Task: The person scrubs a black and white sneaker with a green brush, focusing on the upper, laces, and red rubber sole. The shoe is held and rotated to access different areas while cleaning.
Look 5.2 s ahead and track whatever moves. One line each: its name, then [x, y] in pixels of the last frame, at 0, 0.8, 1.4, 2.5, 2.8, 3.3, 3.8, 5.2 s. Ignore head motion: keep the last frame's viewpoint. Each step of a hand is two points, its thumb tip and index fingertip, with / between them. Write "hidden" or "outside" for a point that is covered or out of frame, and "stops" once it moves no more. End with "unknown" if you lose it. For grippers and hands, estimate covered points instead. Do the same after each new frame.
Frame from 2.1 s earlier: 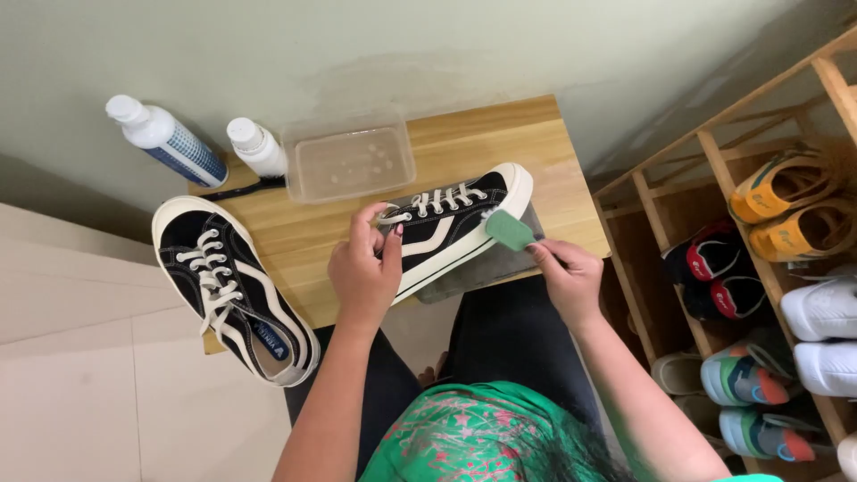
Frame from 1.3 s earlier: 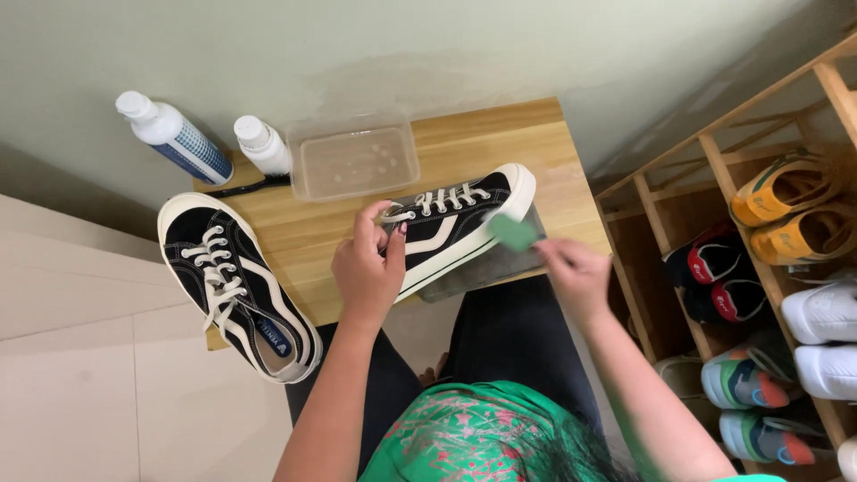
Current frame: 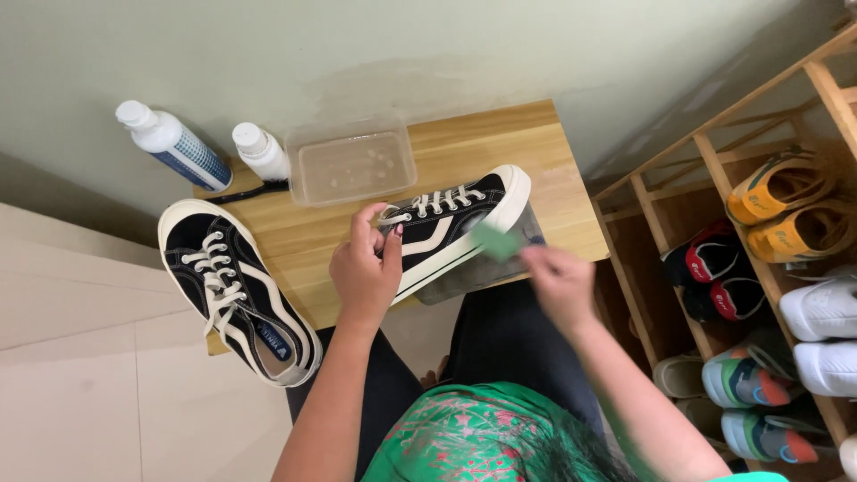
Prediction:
black and white sneaker: [438, 234] [439, 238] [440, 235] [447, 253] [450, 259] [452, 264] stops
green scrub brush: [503, 246] [518, 232] [546, 192] [547, 214] [563, 217] [558, 221] [557, 223] [551, 208]
left hand: [392, 233]/[383, 208] [394, 236]/[385, 211] [395, 233]/[386, 211] [419, 266]/[424, 250] [423, 281]/[432, 268] [423, 293]/[427, 271] [431, 290]/[412, 254] [400, 284]/[397, 230]
right hand: [523, 253]/[523, 255] [534, 239]/[535, 241] [561, 204]/[559, 211] [565, 226]/[560, 224] [578, 230]/[573, 235] [565, 238]/[560, 241] [568, 240]/[562, 242] [557, 226]/[560, 222]

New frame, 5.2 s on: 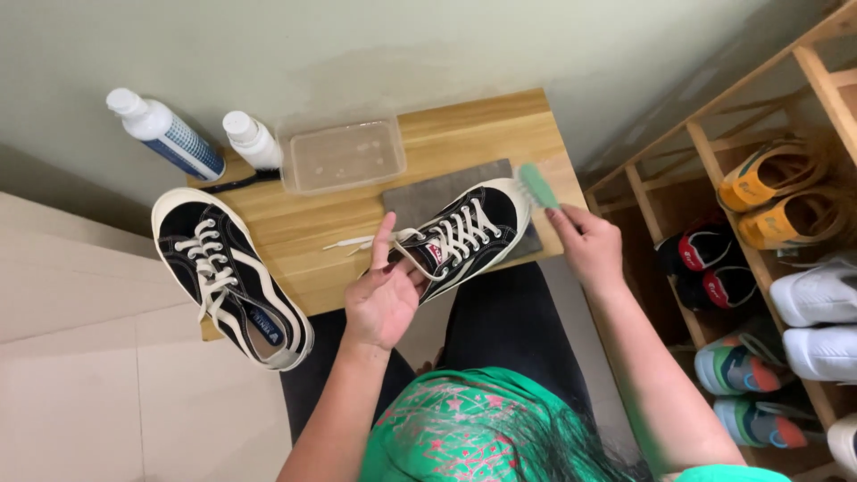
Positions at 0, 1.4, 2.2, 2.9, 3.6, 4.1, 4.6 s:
green scrub brush: [542, 193] [487, 224] [483, 228] [482, 226] [480, 229] [475, 234] [475, 238]
right hand: [548, 210]/[551, 207] [503, 250]/[499, 228] [500, 256]/[495, 235] [498, 256]/[495, 235] [499, 262]/[496, 239] [491, 267]/[490, 240] [495, 270]/[493, 244]

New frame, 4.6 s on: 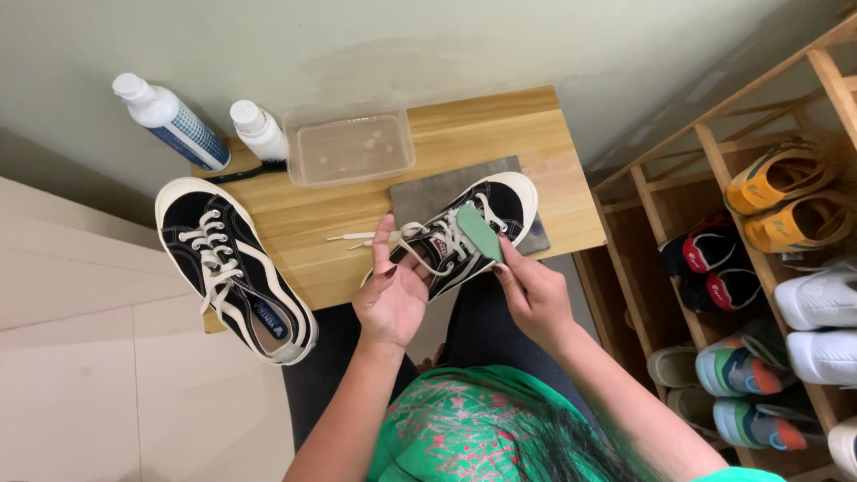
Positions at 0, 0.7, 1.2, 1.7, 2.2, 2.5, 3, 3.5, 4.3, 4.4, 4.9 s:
black and white sneaker: [450, 240] [452, 238] [451, 239] [451, 239] [453, 238] [454, 236] [459, 237] [460, 237] [431, 251] stops
green scrub brush: [483, 237] [500, 224] [505, 220] [503, 222] [507, 218] [549, 196] [551, 202] [554, 200] [532, 184] [525, 180] [531, 196]
left hand: [391, 271]/[386, 215] [392, 271]/[386, 215] [392, 270]/[387, 215] [392, 271]/[387, 215] [392, 271]/[389, 215] [392, 271]/[389, 214] [393, 270]/[390, 212] [394, 268]/[393, 212] [480, 324]/[461, 261] [482, 324]/[467, 260] [481, 326]/[472, 265]
right hand: [503, 270]/[501, 244] [512, 255]/[512, 228] [517, 252]/[517, 229] [521, 253]/[519, 235] [521, 247]/[523, 226] [559, 222]/[564, 205] [565, 218]/[557, 216] [567, 220]/[558, 213] [537, 211]/[542, 189] [534, 209]/[536, 188] [543, 222]/[542, 204]

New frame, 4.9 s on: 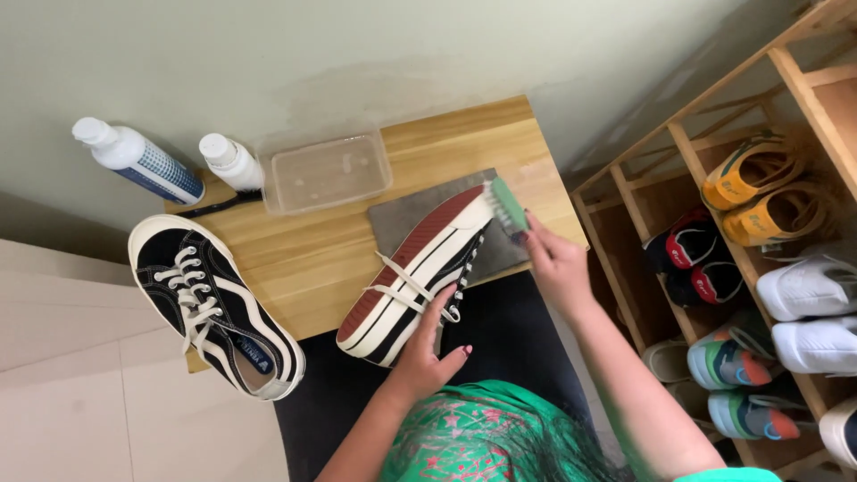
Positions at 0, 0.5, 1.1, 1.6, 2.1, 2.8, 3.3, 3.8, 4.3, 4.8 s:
black and white sneaker: [416, 273] [422, 271] [423, 270] [432, 244] [442, 251] [436, 260] stops
green scrub brush: [510, 210] [510, 221] [512, 222] [532, 209] [506, 223] [510, 219] [515, 212] [507, 218] [497, 219] [508, 214]
left hand: [468, 347]/[455, 286] [474, 349]/[463, 288] [410, 344]/[348, 282] [413, 308]/[354, 263] [421, 296]/[398, 264] [403, 321]/[369, 271] [395, 330]/[373, 273] stops
right hand: [524, 236]/[522, 217] [527, 249]/[528, 228] [526, 253]/[527, 234] [538, 237]/[542, 216] [519, 248]/[521, 227] [526, 247]/[526, 227] [531, 237]/[527, 219] [524, 244]/[520, 225] [512, 250]/[509, 230] [526, 242]/[522, 223]

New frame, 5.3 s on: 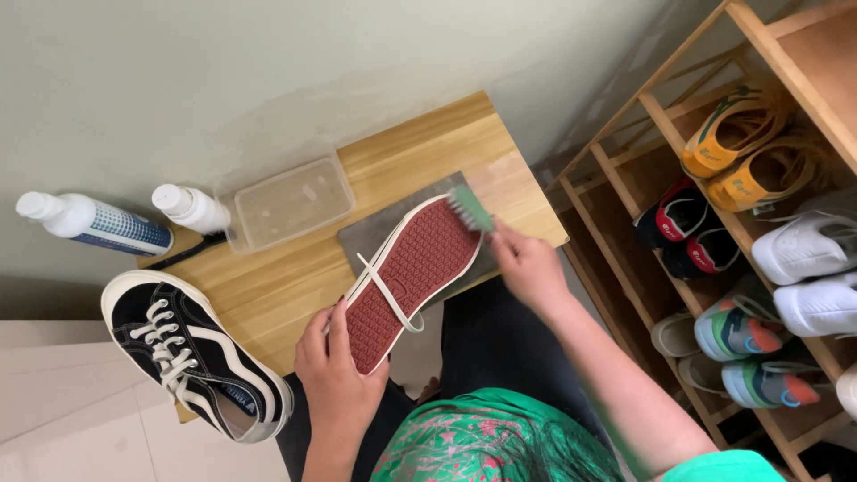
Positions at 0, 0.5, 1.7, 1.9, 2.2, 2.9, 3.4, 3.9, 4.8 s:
green scrub brush: [474, 213] [468, 207] [491, 241] [482, 254] [492, 249] [499, 268] [500, 263] [487, 215] [470, 191]
left hand: [376, 350]/[342, 302] [375, 351]/[341, 301] [377, 348]/[342, 303] [379, 351]/[341, 300] [379, 349]/[341, 301] [379, 354]/[339, 297] [378, 354]/[340, 299] [377, 354]/[339, 298] [374, 332]/[343, 309]
right hand: [495, 238]/[490, 220] [487, 231]/[483, 213] [511, 266]/[508, 247] [501, 286]/[499, 267] [512, 275]/[510, 264] [518, 293]/[521, 282] [522, 285]/[522, 274] [508, 235]/[502, 232] [490, 217]/[481, 221]

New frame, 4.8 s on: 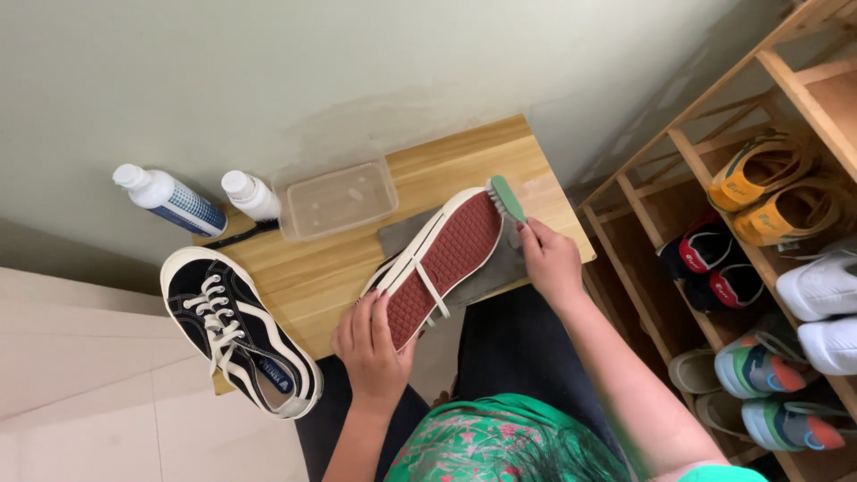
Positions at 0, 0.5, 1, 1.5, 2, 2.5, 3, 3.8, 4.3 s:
green scrub brush: [508, 202] [511, 204] [511, 205] [503, 211] [497, 223] [505, 222] [502, 222] [514, 220] [516, 228]
left hand: [408, 325]/[384, 297] [402, 326]/[390, 307] [402, 329]/[391, 310] stops
right hand: [525, 227]/[514, 231] [525, 226]/[513, 232] [527, 227]/[514, 231] [520, 240]/[514, 224] [515, 250]/[512, 234] [527, 246]/[519, 246] stops

